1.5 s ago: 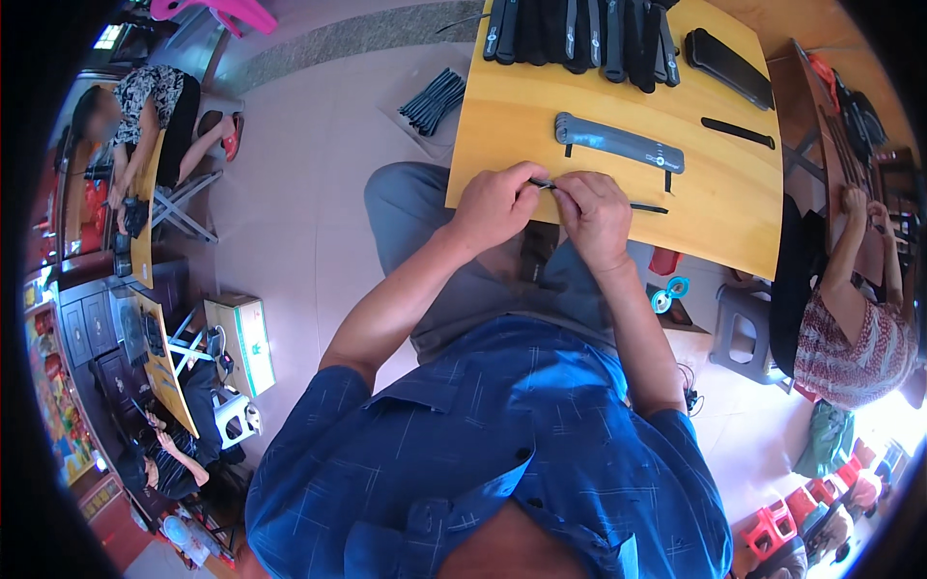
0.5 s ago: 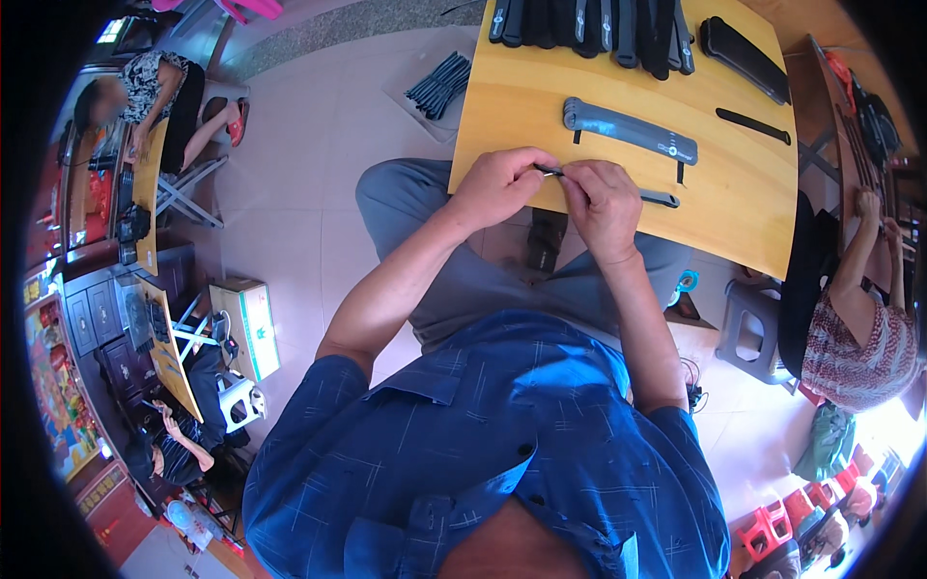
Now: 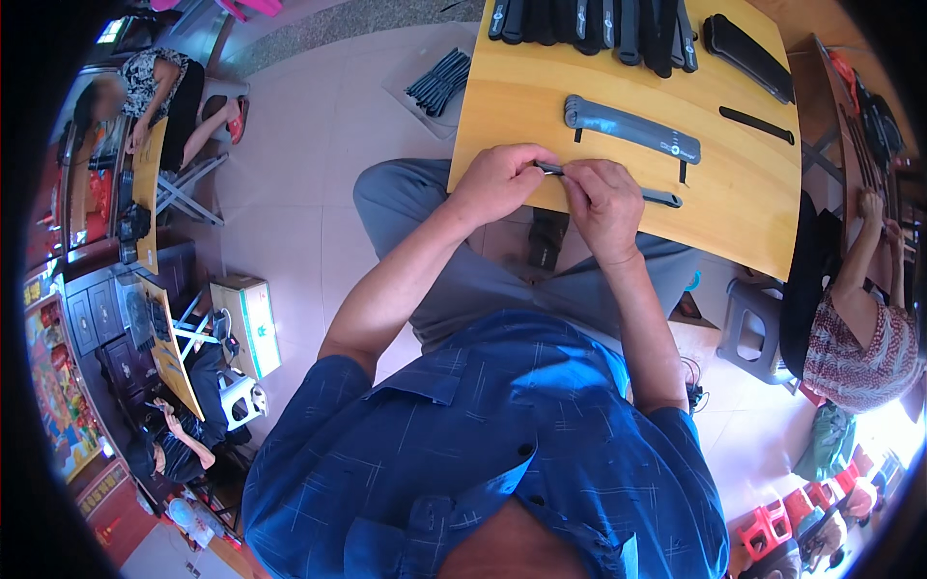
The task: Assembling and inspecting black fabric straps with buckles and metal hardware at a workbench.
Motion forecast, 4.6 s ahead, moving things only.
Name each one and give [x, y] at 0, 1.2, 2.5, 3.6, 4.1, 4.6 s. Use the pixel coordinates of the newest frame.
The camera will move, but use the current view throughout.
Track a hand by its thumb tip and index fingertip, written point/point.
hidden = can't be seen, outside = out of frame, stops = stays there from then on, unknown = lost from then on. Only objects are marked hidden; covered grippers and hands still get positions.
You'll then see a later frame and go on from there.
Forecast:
grey logo strap with buckle: [605, 184] [606, 179] [663, 187] [665, 193] [663, 199] [669, 217]
left hand: [538, 172]/[552, 164] [525, 169]/[540, 159] [569, 210]/[587, 193] [575, 212]/[592, 202] [571, 222]/[590, 209] [570, 223]/[592, 210]

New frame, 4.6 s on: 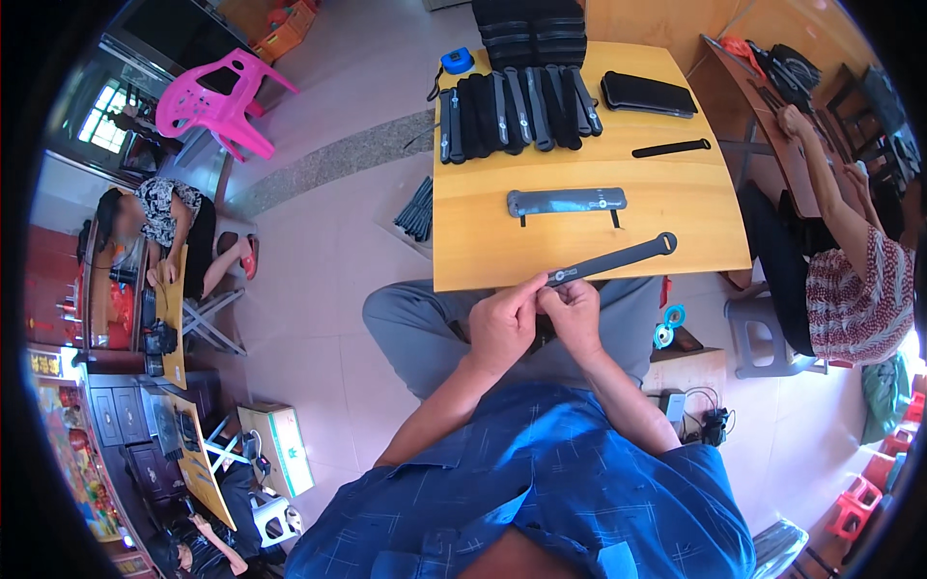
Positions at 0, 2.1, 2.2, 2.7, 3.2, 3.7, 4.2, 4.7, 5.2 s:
grey logo strap with buckle: [611, 261] [606, 276] [601, 275] [597, 264] [602, 242] [567, 240] [526, 241] [529, 226] [466, 276]
small metal snips: hidden hidden hidden hidden hidden hidden hidden [529, 299] [529, 336]
left hand: [531, 292]/[543, 276] [532, 294]/[544, 278] [530, 292]/[542, 277] [527, 287]/[539, 273] [526, 289]/[535, 279] [525, 303]/[533, 301] [532, 302]/[538, 299] [540, 311]/[535, 298] [509, 335]/[494, 334]
right hand: [540, 288]/[535, 280] [538, 290]/[538, 293] [537, 287]/[538, 288] [537, 282]/[539, 278] [536, 287]/[535, 282] [546, 309]/[544, 302] [550, 302]/[547, 313] [552, 296]/[537, 312] [551, 329]/[560, 343]

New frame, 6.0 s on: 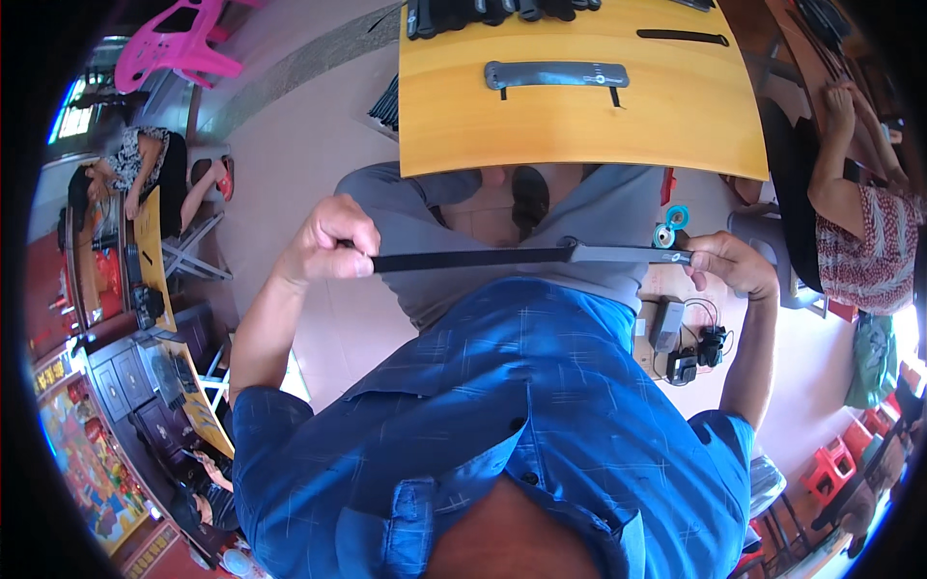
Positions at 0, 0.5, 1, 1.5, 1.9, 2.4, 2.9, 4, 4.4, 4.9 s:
grey logo strap with buckle: [626, 255] [620, 254] [562, 275] [519, 253] [531, 177] [545, 168] [576, 189] [685, 233] [638, 177] [568, 169]
black strap with buckle: [471, 259] [503, 241] [528, 250] [462, 220] [458, 206] [542, 249] [501, 222] [693, 68] stops
small metal snips: hidden hidden [543, 240] [528, 223] [517, 209] [503, 193] [540, 184] [561, 185] [568, 186] [506, 184]
left hand: [365, 270]/[354, 265] [407, 241]/[402, 249] [503, 240]/[492, 239] [423, 211]/[424, 216] [355, 216]/[367, 209] [528, 245]/[468, 208] [548, 202]/[515, 197] [709, 65]/[705, 49] [595, 198]/[592, 174] [520, 164]/[518, 182]
right hand: [692, 259]/[695, 278] [668, 266]/[666, 280] [560, 258]/[542, 198] [507, 222]/[486, 175] [540, 176]/[524, 169] [552, 174]/[552, 158] [597, 180]/[592, 164] [730, 220]/[725, 209] [692, 164]/[688, 151] [561, 177]/[558, 143]

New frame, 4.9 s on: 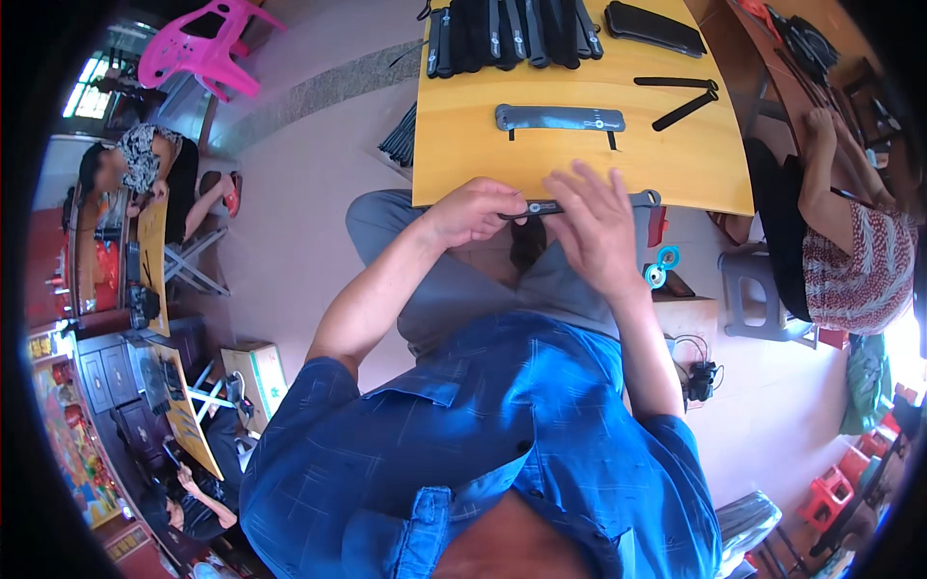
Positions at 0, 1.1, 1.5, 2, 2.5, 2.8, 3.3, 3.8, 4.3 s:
grey logo strap with buckle: [568, 206] [557, 190] [560, 186] stops
small metal snips: [510, 219] [502, 197] [505, 194] hidden hidden hidden hidden hidden hidden
left hand: [523, 200]/[521, 217] [499, 199]/[500, 191] [501, 195]/[510, 183] [501, 193]/[515, 184] [492, 189]/[506, 183] stops
right hand: [561, 213]/[560, 181] [530, 194]/[527, 186] [531, 191]/[528, 185] [529, 192]/[525, 185] [528, 189]/[526, 186] [514, 191]/[515, 183] stops

